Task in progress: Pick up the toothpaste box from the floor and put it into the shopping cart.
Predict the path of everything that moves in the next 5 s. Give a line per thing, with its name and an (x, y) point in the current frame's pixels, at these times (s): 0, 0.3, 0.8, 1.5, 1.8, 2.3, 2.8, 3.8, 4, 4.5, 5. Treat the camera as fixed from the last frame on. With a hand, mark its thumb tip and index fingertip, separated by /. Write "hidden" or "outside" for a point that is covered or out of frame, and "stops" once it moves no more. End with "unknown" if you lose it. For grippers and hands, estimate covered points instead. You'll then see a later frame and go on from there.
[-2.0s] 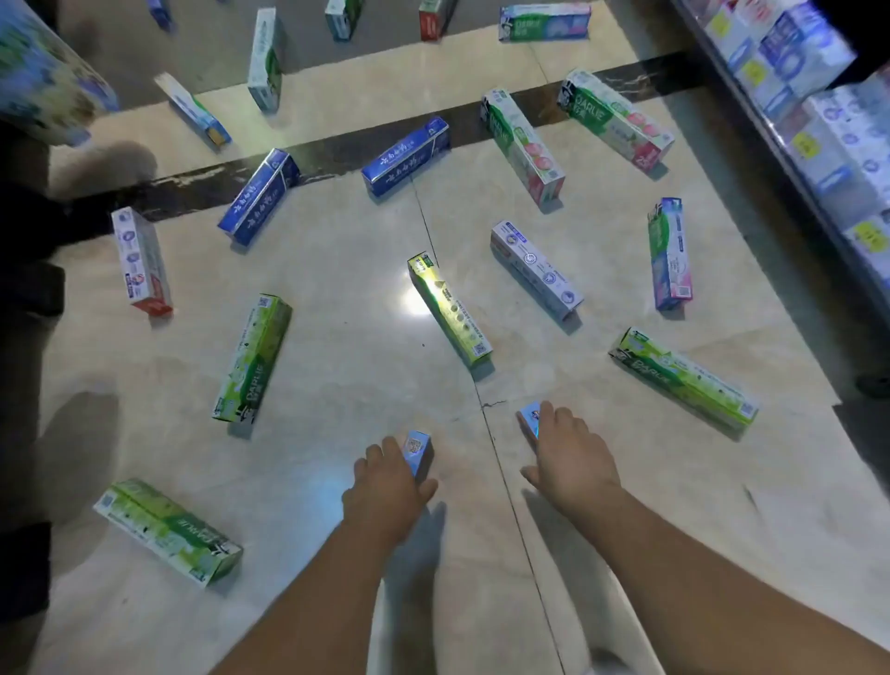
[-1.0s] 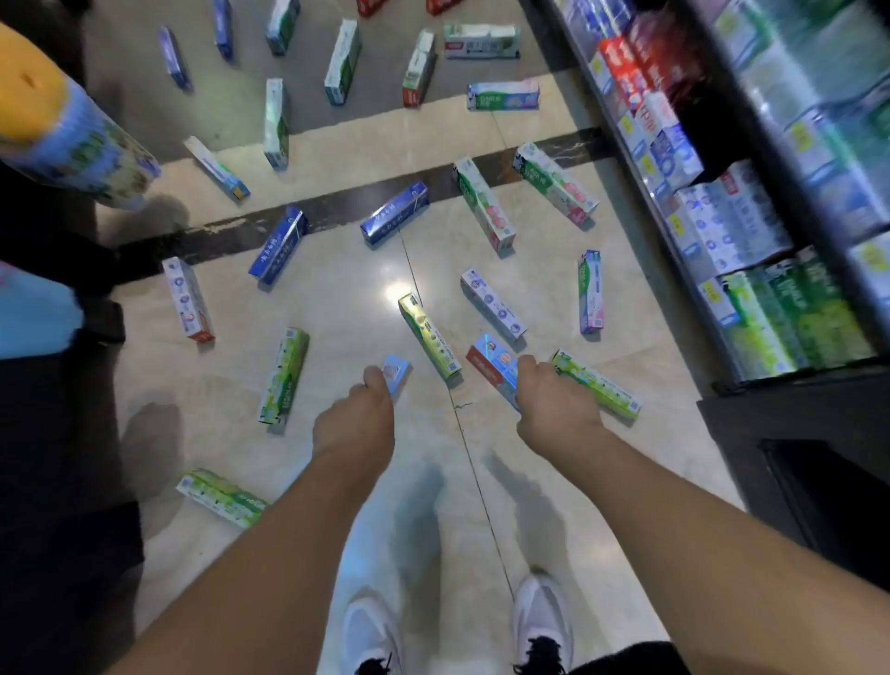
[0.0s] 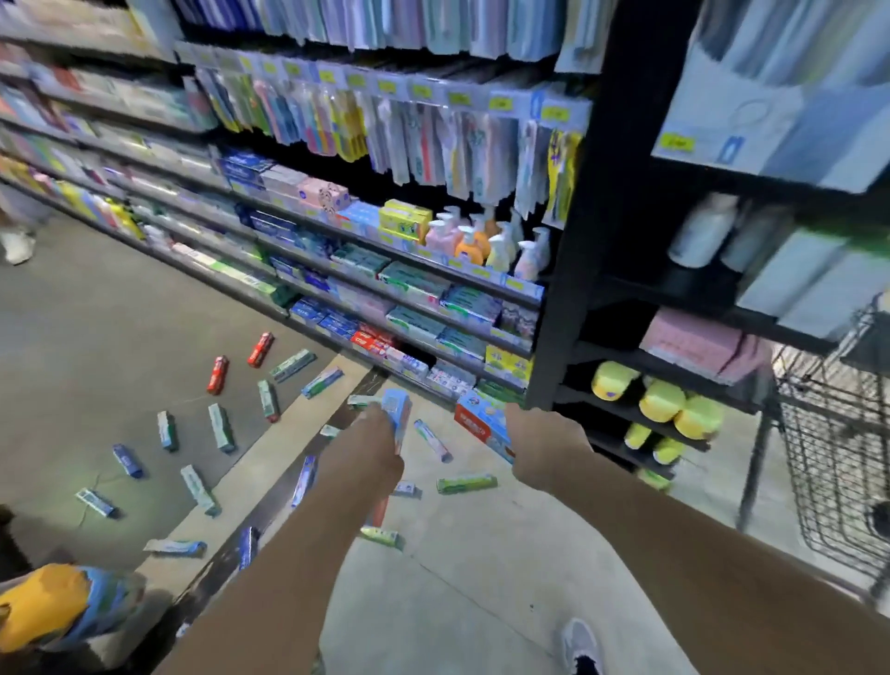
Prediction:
light blue and red toothpaste box: (391, 431) (565, 398) outside outside outside (873, 493) (841, 497) (845, 508) stops
light blue and red toothpaste box: (488, 425) (676, 418) outside outside outside outside (874, 503) (869, 513) stops
left hand: (386, 450)/(377, 428) (554, 414)/(543, 374) outside outside outside (877, 496)/(844, 477) (846, 503)/(837, 497) outside outside outside outside
right hand: (524, 447)/(517, 415) (700, 454)/(701, 415) outside outside outside outside (864, 517)/(866, 516) outside outside outside outside

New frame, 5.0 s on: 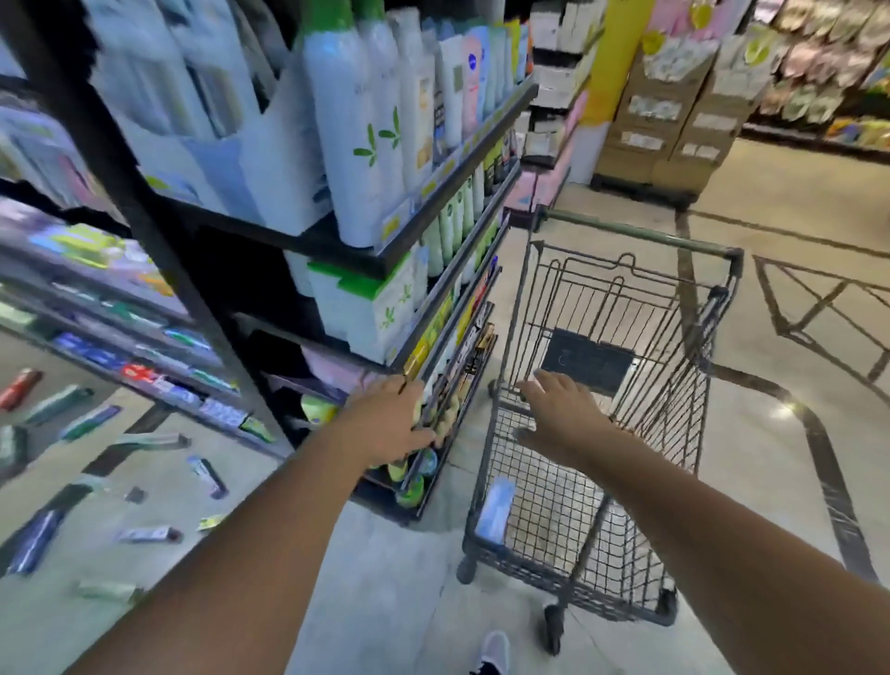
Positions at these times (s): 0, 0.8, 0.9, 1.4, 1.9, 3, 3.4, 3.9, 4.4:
green toothpaste box: (108, 592) (108, 592) (108, 592) (108, 592) (108, 592) (108, 592) (99, 596) (99, 599) (58, 581)
green toothpaste box: (213, 523) (213, 523) (213, 523) (213, 523) (213, 523) (213, 523) (220, 524) (222, 524) (173, 503)
left hand: (436, 429)/(421, 378) outside outside outside outside (103, 571)/(75, 586) (113, 572)/(65, 594) (111, 584)/(66, 598) (64, 572)/(38, 577)
right hand: (512, 429)/(520, 377) outside outside outside outside/(14, 473) (212, 532)/(216, 511) (222, 531)/(220, 515) (223, 528)/(225, 516) (165, 509)/(175, 489)

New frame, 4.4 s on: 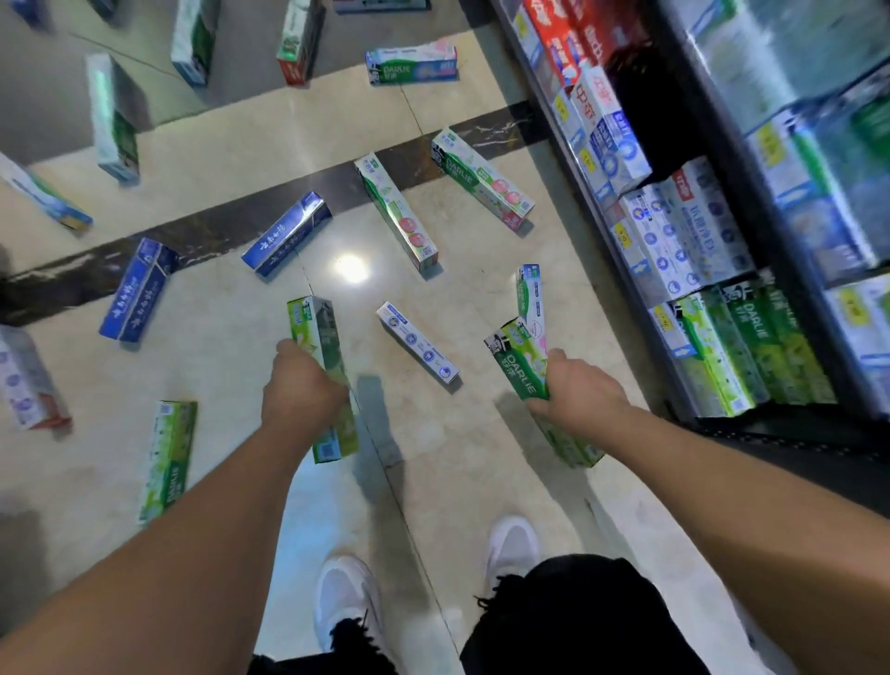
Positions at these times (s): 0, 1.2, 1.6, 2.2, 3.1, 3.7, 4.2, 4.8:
green toothpaste box: (323, 379) hidden hidden hidden hidden outside outside outside
green toothpaste box: (542, 392) hidden hidden hidden hidden outside outside outside

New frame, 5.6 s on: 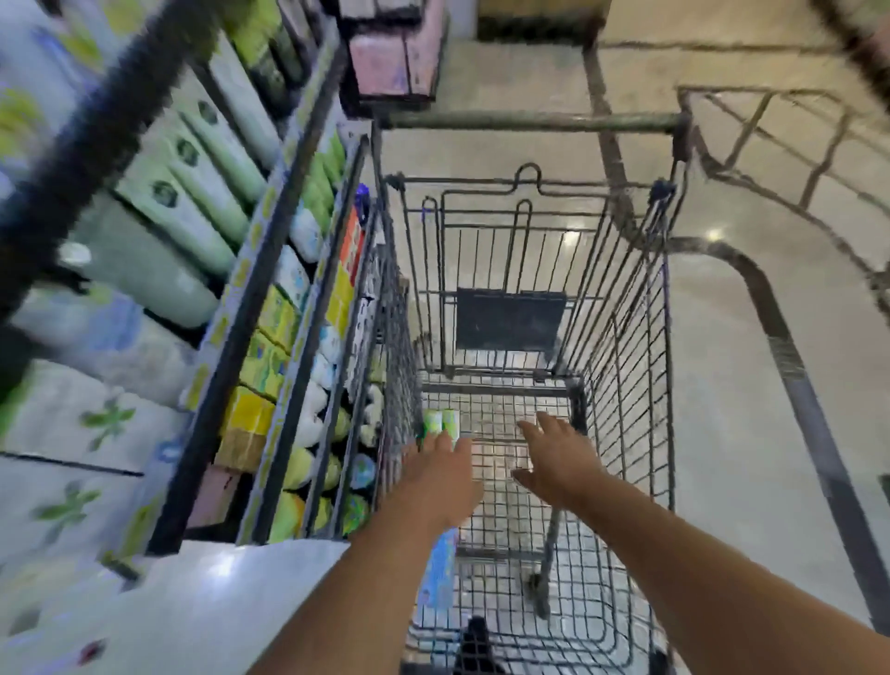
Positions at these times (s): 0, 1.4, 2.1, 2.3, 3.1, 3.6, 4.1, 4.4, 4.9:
left hand: (482, 483)/(465, 432) outside outside outside outside outside outside outside outside
right hand: (511, 474)/(520, 419) outside outside outside outside outside outside outside outside

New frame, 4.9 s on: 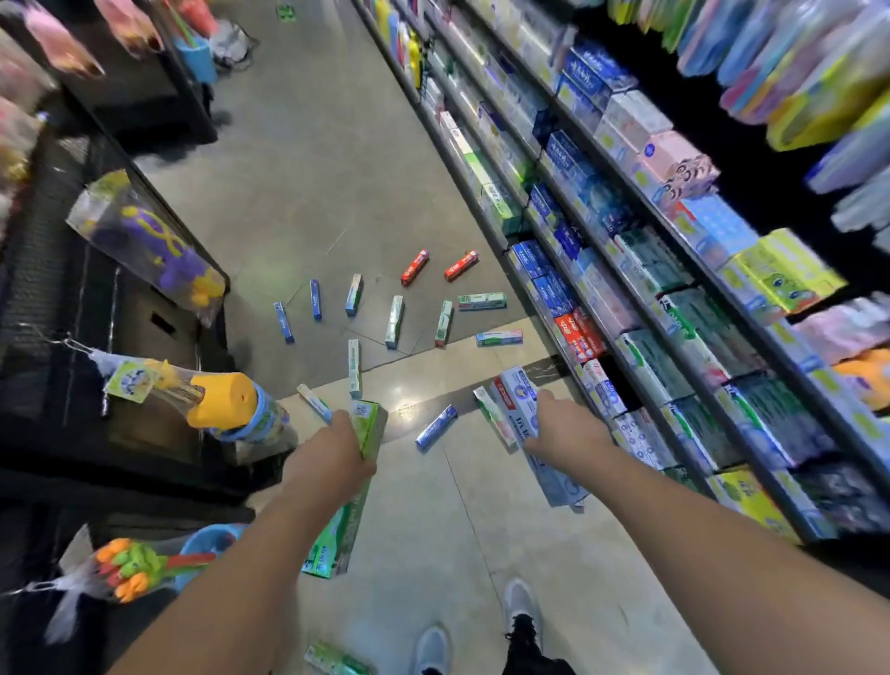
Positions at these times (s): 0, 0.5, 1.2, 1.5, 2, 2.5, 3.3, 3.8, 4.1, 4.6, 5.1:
green toothpaste box: (346, 488) (517, 507) outside outside outside outside outside outside outside outside hidden
white toothpaste box with blue circles: (540, 437) (739, 596) outside outside hidden hidden outside outside outside outside hidden
left hand: (368, 448)/(341, 425) (553, 487)/(544, 445) outside outside outside unknown
right hand: (531, 436)/(543, 411) (727, 589)/(767, 580) outside unknown

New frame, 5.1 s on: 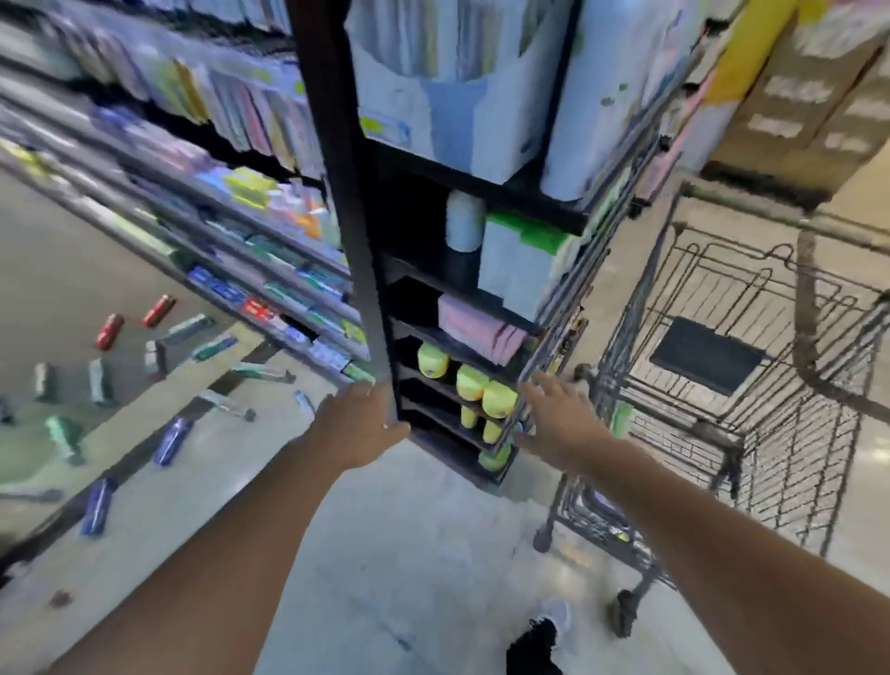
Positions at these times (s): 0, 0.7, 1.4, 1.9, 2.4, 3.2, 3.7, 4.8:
white, green and pink toothpaste box: (227, 405) (227, 405) (227, 405) (227, 405) (227, 405) (227, 405) (222, 406) (112, 352)
blue, green and pink toothpaste box: (305, 405) (305, 405) (305, 405) (305, 405) (305, 405) (305, 405) (301, 407) (214, 333)
left hand: (408, 421)/(387, 393) (19, 564)/outside outside (3, 434)/outside (124, 438)/(107, 435) (229, 416)/(214, 412) (233, 395)/(203, 404) (115, 344)/(97, 339)
right hand: (509, 434)/(521, 379) (180, 478)/(176, 435) (140, 374)/(132, 353) (134, 366)/(137, 348) (215, 385)/(220, 374) (294, 411)/(298, 388) (301, 409)/(303, 396) (206, 335)/(223, 325)

